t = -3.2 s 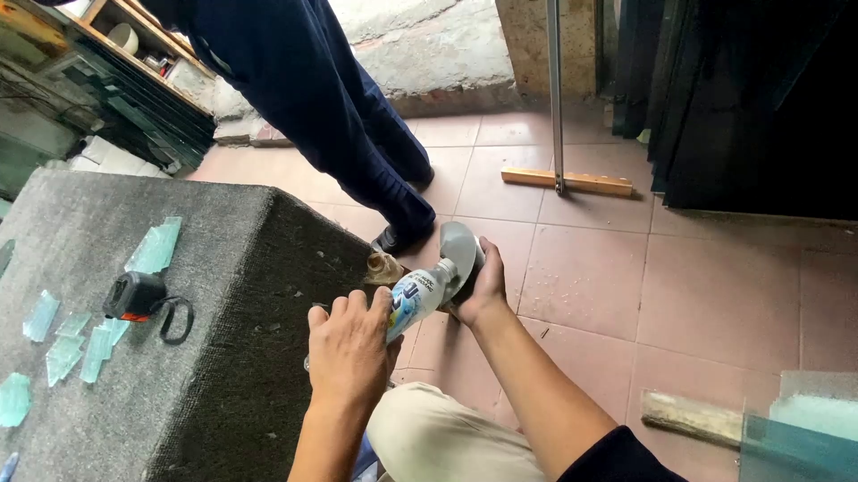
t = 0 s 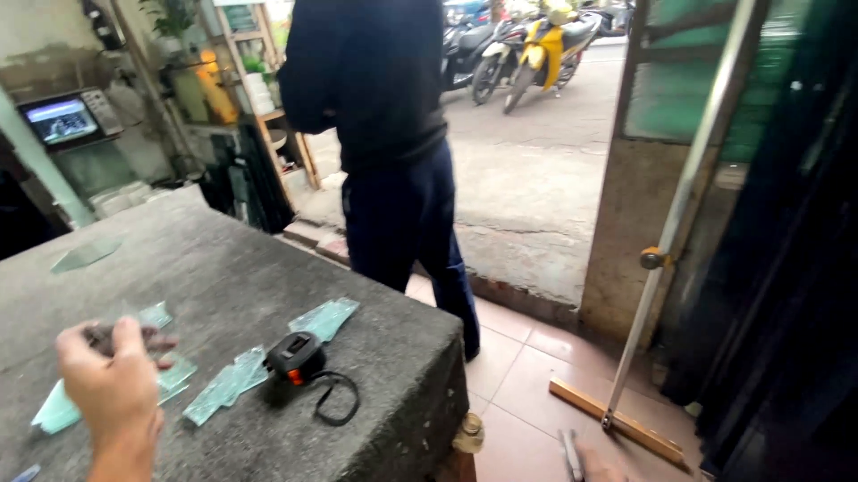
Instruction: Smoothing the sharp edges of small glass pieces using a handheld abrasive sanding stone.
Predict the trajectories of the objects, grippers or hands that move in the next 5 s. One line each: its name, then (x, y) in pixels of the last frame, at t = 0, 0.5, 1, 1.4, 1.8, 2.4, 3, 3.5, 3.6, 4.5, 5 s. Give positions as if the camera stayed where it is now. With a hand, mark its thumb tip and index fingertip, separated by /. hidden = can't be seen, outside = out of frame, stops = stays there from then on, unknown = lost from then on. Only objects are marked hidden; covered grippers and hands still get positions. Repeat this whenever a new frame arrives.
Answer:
round abrasive sanding disc: (571, 457) (577, 460) (582, 463) (577, 474) (567, 475) (563, 474) (492, 367) (68, 430) (80, 415) (69, 404) (81, 410)
small clear glass piece: (129, 343) (156, 445) (138, 467) (153, 456) (149, 456) (146, 456) (140, 444) (120, 452) (116, 454) (77, 447) (88, 453)
left hand: (124, 324)/(108, 328) (173, 433)/(165, 430) (168, 460)/(159, 452) (154, 468)/(159, 469) (157, 464)/(161, 458) (143, 457)/(143, 470) (148, 432)/(165, 427) (126, 439)/(139, 442) (129, 438)/(141, 439) (94, 446)/(88, 472) (135, 453)/(118, 454)

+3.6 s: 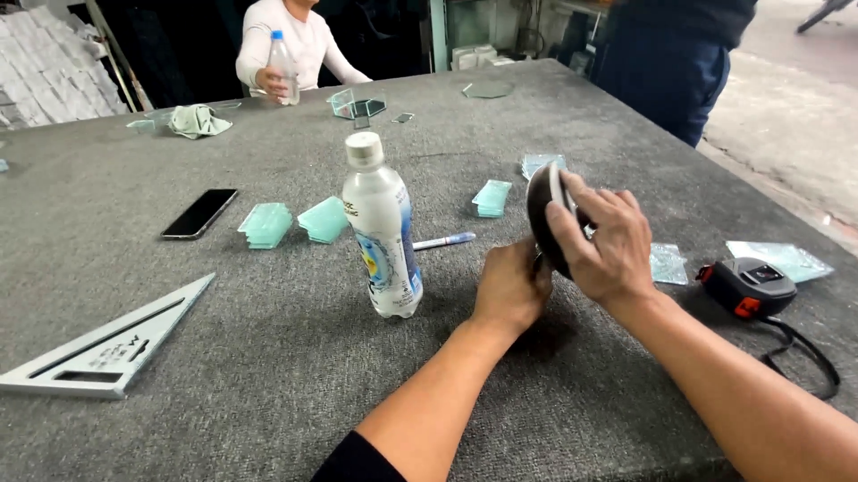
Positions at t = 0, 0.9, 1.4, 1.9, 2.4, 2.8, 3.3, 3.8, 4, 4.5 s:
round abrasive sanding disc: (552, 221) (559, 207) (563, 217) (561, 226) (561, 223) (555, 218) (558, 215) (552, 216) (540, 235) (544, 227)
small clear glass piece: (538, 264) (509, 240) (521, 250) (534, 261) (520, 256) (505, 253) (511, 246) (507, 252) hidden hidden
left hand: (555, 258)/(555, 264) (521, 247)/(504, 262) (539, 271)/(528, 263) (542, 265)/(535, 263) (532, 262)/(525, 263) (520, 256)/(505, 265) (521, 256)/(510, 243) (517, 259)/(511, 260) (517, 256)/(513, 257) (512, 263)/(506, 277)
right hand: (553, 204)/(563, 174) (575, 194)/(563, 167) (575, 209)/(575, 203) (564, 208)/(561, 178) (561, 220)/(564, 185) (568, 207)/(553, 179) (577, 198)/(568, 176) (567, 204)/(552, 171) (547, 243)/(543, 197) (549, 236)/(553, 183)

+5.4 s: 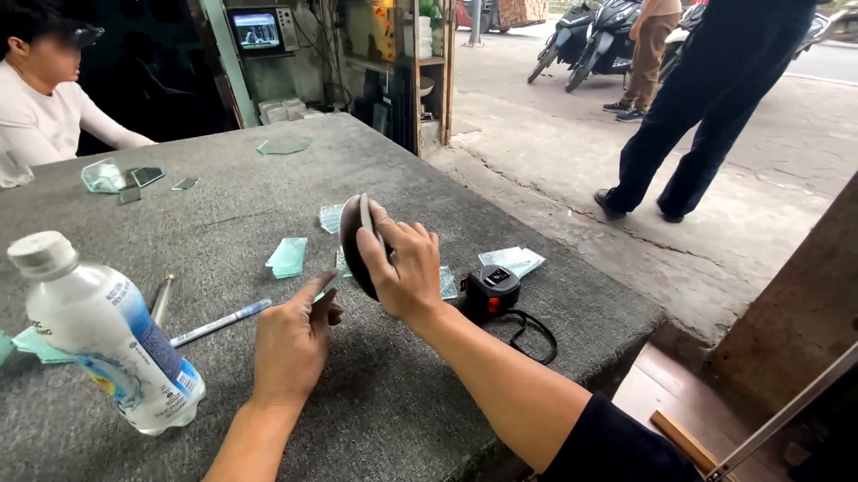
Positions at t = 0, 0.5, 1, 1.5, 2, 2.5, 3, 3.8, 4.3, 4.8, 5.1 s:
round abrasive sanding disc: (362, 246) (333, 275) (320, 278) (317, 288) (321, 289) (334, 273) (326, 284) (340, 262) (367, 238) (361, 260) (343, 271)
small clear glass piece: (322, 297) (305, 315) (303, 320) (300, 322) (320, 312) (318, 317) (316, 323) (310, 331) (328, 308) (309, 319) (320, 304)
left hand: (334, 297)/(338, 270) (297, 296)/(287, 273) (298, 289)/(304, 288) (301, 296)/(305, 286) (317, 293)/(319, 285) (316, 290)/(327, 282) (319, 302)/(325, 287) (307, 304)/(312, 307) (312, 309)/(325, 306) (332, 304)/(322, 299) (344, 296)/(353, 292)
right hand: (365, 232)/(368, 200) (329, 284)/(328, 239) (315, 296)/(319, 253) (319, 308)/(314, 258) (331, 307)/(326, 272) (327, 287)/(330, 251) (331, 307)/(324, 256) (336, 279)/(342, 235) (358, 250)/(369, 208) (350, 263)/(359, 219) (335, 270)/(344, 233)

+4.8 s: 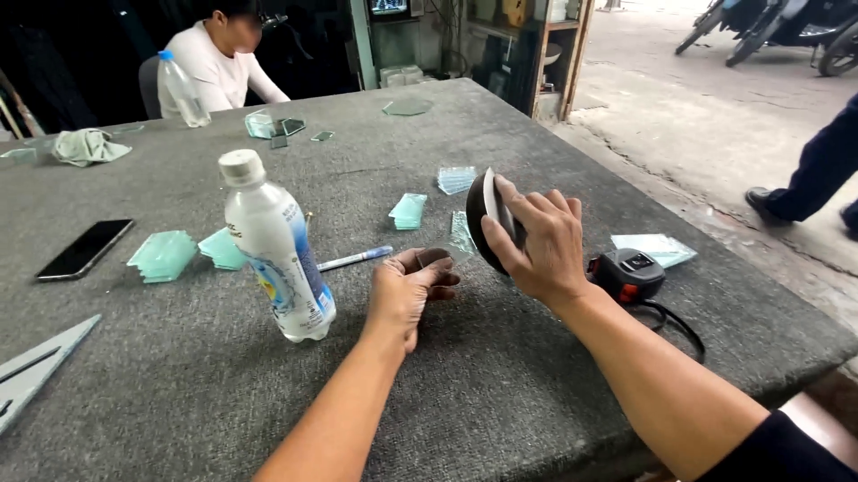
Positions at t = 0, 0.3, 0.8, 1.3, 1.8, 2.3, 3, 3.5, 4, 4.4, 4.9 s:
round abrasive sanding disc: (492, 222) (473, 231) (483, 232) (462, 243) (471, 238) (481, 230) (478, 226) (425, 276) (436, 243) (431, 259) (443, 242)
small clear glass piece: (432, 272) (446, 259) (457, 266) (443, 269) (449, 263) (453, 262) (420, 267) (421, 309) (426, 298) (421, 309) (426, 297)
left hand: (455, 262)/(445, 255) (470, 256)/(480, 254) (461, 266)/(469, 267) (457, 265)/(457, 268) (464, 264)/(469, 271) (453, 260)/(464, 253) (409, 238)/(428, 239) (418, 246)/(433, 247) (423, 246)/(435, 247) (428, 247)/(438, 247) (436, 249)/(445, 249)
right hand: (483, 223)/(496, 180) (467, 228)/(477, 193) (480, 210)/(485, 187) (463, 237)/(469, 201) (470, 225)/(473, 195) (482, 214)/(486, 185) (487, 225)/(476, 181) (437, 297)/(414, 244) (442, 248)/(434, 205) (439, 278)/(427, 224) (448, 248)/(442, 203)

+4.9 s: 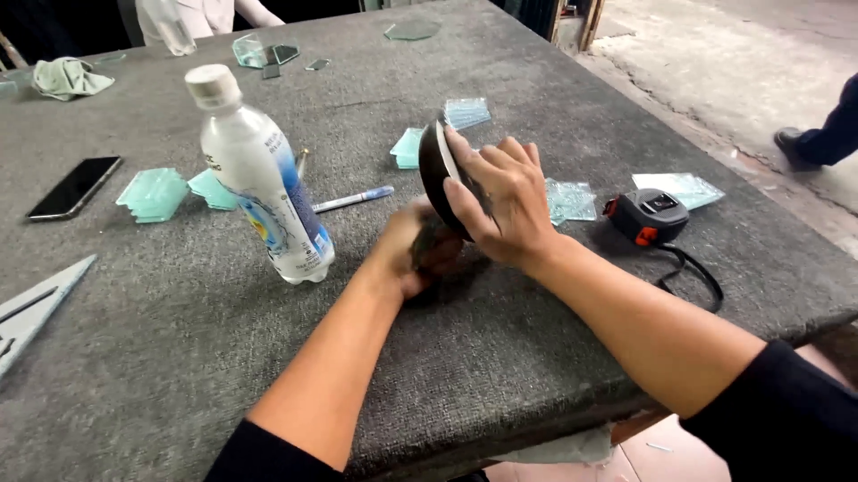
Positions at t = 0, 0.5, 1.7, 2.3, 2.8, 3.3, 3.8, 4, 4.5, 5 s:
round abrasive sanding disc: (445, 181) (438, 182) (474, 164) (464, 193) (471, 176) (479, 164) (474, 162) (454, 169) (486, 156) (469, 167)
small clear glass piece: (428, 241) (421, 247) (429, 204) (433, 205) (448, 205) (454, 188) (442, 188) (440, 210) (461, 209) (458, 223)
left hand: (438, 190)/(448, 190) (444, 196)/(451, 195) (439, 181)/(436, 184) (451, 186)/(449, 190) (460, 192)/(464, 192) (477, 186)/(476, 177) (449, 190)/(456, 175) (457, 193)/(467, 194) (479, 209)/(482, 210) (468, 232)/(472, 216)
right hand: (451, 187)/(445, 136) (443, 197)/(442, 140) (478, 169)/(473, 114) (461, 192)/(452, 146) (471, 168)/(455, 129) (486, 159)/(474, 110) (479, 157)/(478, 108) (451, 177)/(458, 118) (489, 143)/(498, 102) (473, 168)/(479, 115)

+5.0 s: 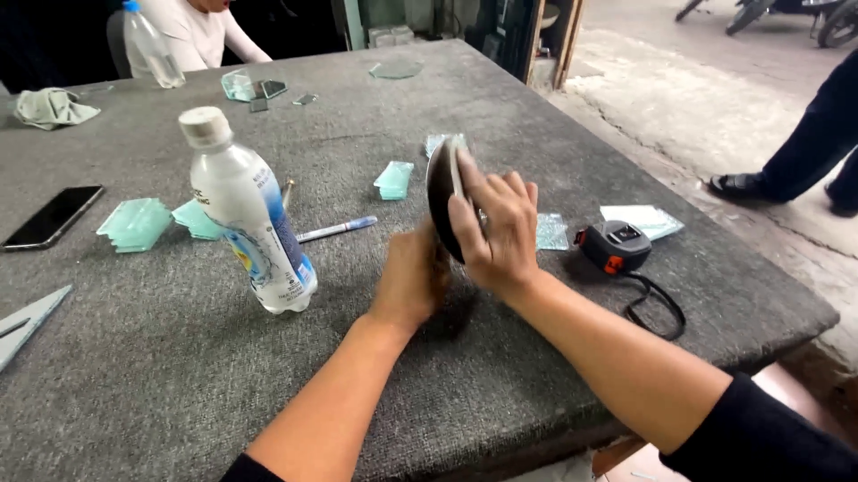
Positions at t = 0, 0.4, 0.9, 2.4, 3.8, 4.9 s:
round abrasive sanding disc: (448, 199) (459, 191) (449, 191) (481, 183) (444, 207) (442, 211)
small clear glass piece: (438, 252) (440, 239) (440, 244) (392, 198) (437, 245) (429, 235)
left hand: (448, 260)/(452, 245) (448, 250)/(454, 236) (447, 251)/(451, 245) (408, 193)/(398, 212) (438, 244)/(435, 219) (429, 240)/(426, 211)
right hand: (451, 200)/(457, 151) (464, 188)/(470, 142) (454, 204)/(459, 146) (482, 177)/(486, 130) (448, 189)/(445, 153) (448, 206)/(446, 161)

